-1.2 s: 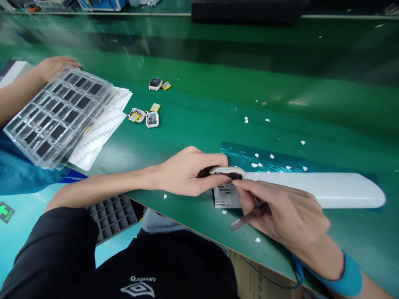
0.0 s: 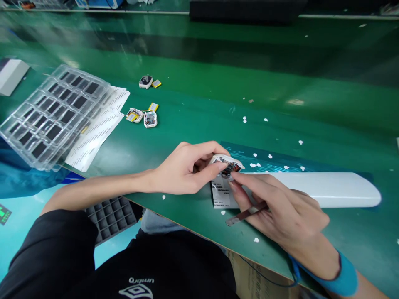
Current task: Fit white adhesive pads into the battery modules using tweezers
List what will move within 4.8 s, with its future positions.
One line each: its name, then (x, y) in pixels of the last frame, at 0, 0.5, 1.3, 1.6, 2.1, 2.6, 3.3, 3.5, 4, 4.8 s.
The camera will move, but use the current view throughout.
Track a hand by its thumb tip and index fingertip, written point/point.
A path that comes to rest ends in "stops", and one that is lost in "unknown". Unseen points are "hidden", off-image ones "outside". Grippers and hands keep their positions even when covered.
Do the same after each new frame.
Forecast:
white watch module with yellow battery: (227, 165) (217, 165) (221, 179) (222, 177) (216, 173) (219, 177) (219, 175) (218, 172) (220, 180) hidden
metal tweezers: (249, 212) (248, 200) (254, 199) (253, 205) (247, 200) (249, 196) (244, 199) (246, 205) (256, 202) (328, 185)
left hand: (231, 167)/(230, 167) (228, 164)/(223, 169) (231, 178)/(231, 180) (239, 181)/(233, 178) (226, 176)/(219, 164) (224, 180)/(217, 167) (223, 180)/(220, 170) (223, 172)/(220, 170) (226, 182)/(220, 180) (226, 194)/(225, 195)
right hand: (235, 177)/(230, 175) (254, 178)/(230, 172) (256, 177)/(233, 172) (251, 175)/(236, 170) (251, 179)/(229, 166) (251, 176)/(231, 172) (247, 182)/(224, 169) (244, 180)/(229, 164) (231, 181)/(221, 176) (370, 147)/(276, 176)

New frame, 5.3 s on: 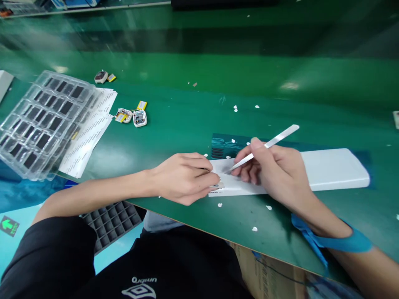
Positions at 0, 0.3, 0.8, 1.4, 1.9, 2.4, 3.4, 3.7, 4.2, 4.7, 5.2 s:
white watch module with yellow battery: hidden hidden hidden (211, 176) (221, 174) (221, 174) (208, 142) (216, 162) stops
metal tweezers: (262, 149) (258, 152) (257, 153) (294, 141) (288, 160) (283, 159) (287, 146) (272, 148) (272, 149) (269, 151) (266, 166)
left hand: (212, 187)/(208, 185) (209, 185)/(206, 186) (214, 184)/(207, 184) (219, 180)/(225, 178) (222, 192)/(241, 165) (224, 191)/(239, 162) (211, 142)/(211, 141) (212, 161)/(218, 158) (213, 166)/(218, 161) (211, 163)/(219, 160) (212, 160)/(217, 162)
right hand: (250, 137)/(238, 166) (239, 146)/(229, 173) (240, 146)/(229, 171) (274, 136)/(256, 151) (259, 153)/(241, 170) (251, 154)/(232, 172) (252, 143)/(246, 155) (245, 146)/(244, 164) (242, 148)/(234, 152) (240, 151)/(229, 151) (239, 154)/(222, 153)

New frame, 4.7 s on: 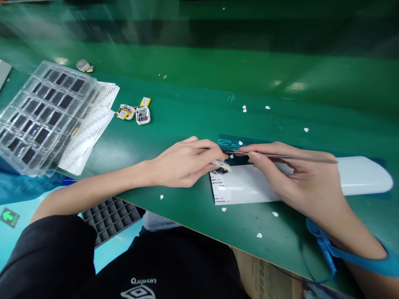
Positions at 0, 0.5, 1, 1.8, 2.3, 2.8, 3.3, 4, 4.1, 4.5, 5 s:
white watch module with yellow battery: (219, 167) (220, 166) (217, 145) (211, 144) (208, 147) (209, 149) (213, 152) (207, 115) (205, 80) stops
white watch module with yellow battery: (143, 115) (143, 115) (143, 115) (143, 115) (143, 115) (143, 115) (143, 115) (143, 115) (143, 115) (143, 115) (157, 117)
metal tweezers: (281, 156) (277, 172) (299, 170) (275, 206) (256, 209) (257, 211) (254, 204) stops
left hand: (216, 165)/(224, 162) (218, 162)/(222, 164) (203, 134)/(213, 135) (223, 141)/(211, 141) (229, 147)/(197, 147) (223, 149)/(198, 151) (223, 151)/(213, 138) (202, 130)/(201, 109) (196, 125)/(196, 100) (196, 124)/(199, 101) (165, 115)/(149, 108)
right hand: (248, 154)/(237, 154) (247, 157)/(229, 156) (265, 149)/(258, 139) (255, 185)/(234, 167) (248, 188)/(223, 174) (243, 191)/(223, 176) (234, 179)/(215, 170) (233, 175)/(218, 165) (233, 177)/(217, 167) (232, 179)/(216, 175) (234, 179)/(217, 175)

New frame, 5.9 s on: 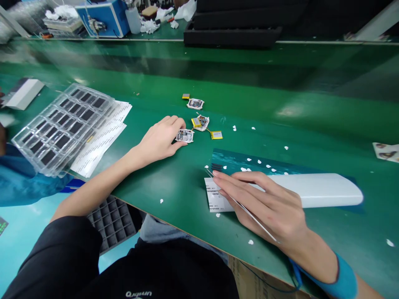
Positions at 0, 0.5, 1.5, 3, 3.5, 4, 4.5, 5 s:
white watch module with yellow battery: (185, 135) (192, 134) (207, 170) (207, 173) (207, 172) (207, 172) (207, 173) (208, 177)
metal tweezers: (242, 206) (248, 204) (237, 196) (242, 194) (239, 197) (243, 192) (241, 197) (234, 204)
left hand: (182, 139)/(183, 132) (206, 133)/(194, 134) (217, 170)/(214, 174) (212, 175)/(217, 171) (214, 174)/(213, 169) (214, 174)/(212, 169) (213, 175)/(212, 170) (214, 182)/(217, 175)
right hand: (226, 185)/(211, 178) (231, 183)/(217, 181) (224, 180)/(211, 169) (245, 176)/(225, 158) (246, 179)/(226, 159) (255, 179)/(224, 162) (243, 179)/(221, 165) (237, 183)/(214, 169)

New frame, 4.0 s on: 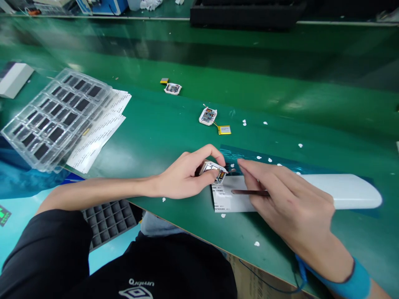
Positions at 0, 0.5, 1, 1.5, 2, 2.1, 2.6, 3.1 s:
white watch module with yellow battery: (214, 172) (215, 172) (216, 178) (217, 178) (220, 185) (227, 182) hidden hidden
metal tweezers: (253, 193) (251, 199) (243, 208) (261, 202) (271, 190) (264, 196) (313, 170) (283, 166)
left hand: (222, 173)/(220, 168) (220, 174)/(219, 168) (221, 181)/(225, 175) (223, 181)/(223, 176) (227, 190)/(228, 184) (228, 187)/(225, 181) (222, 213)/(214, 213) (219, 205)/(214, 204)
right hand: (266, 179)/(234, 160) (252, 179)/(231, 164) (246, 183)/(224, 169) (240, 180)/(222, 167) (228, 181)/(229, 187) (235, 181)/(227, 183) (341, 134)/(269, 153) (271, 150)/(246, 174)

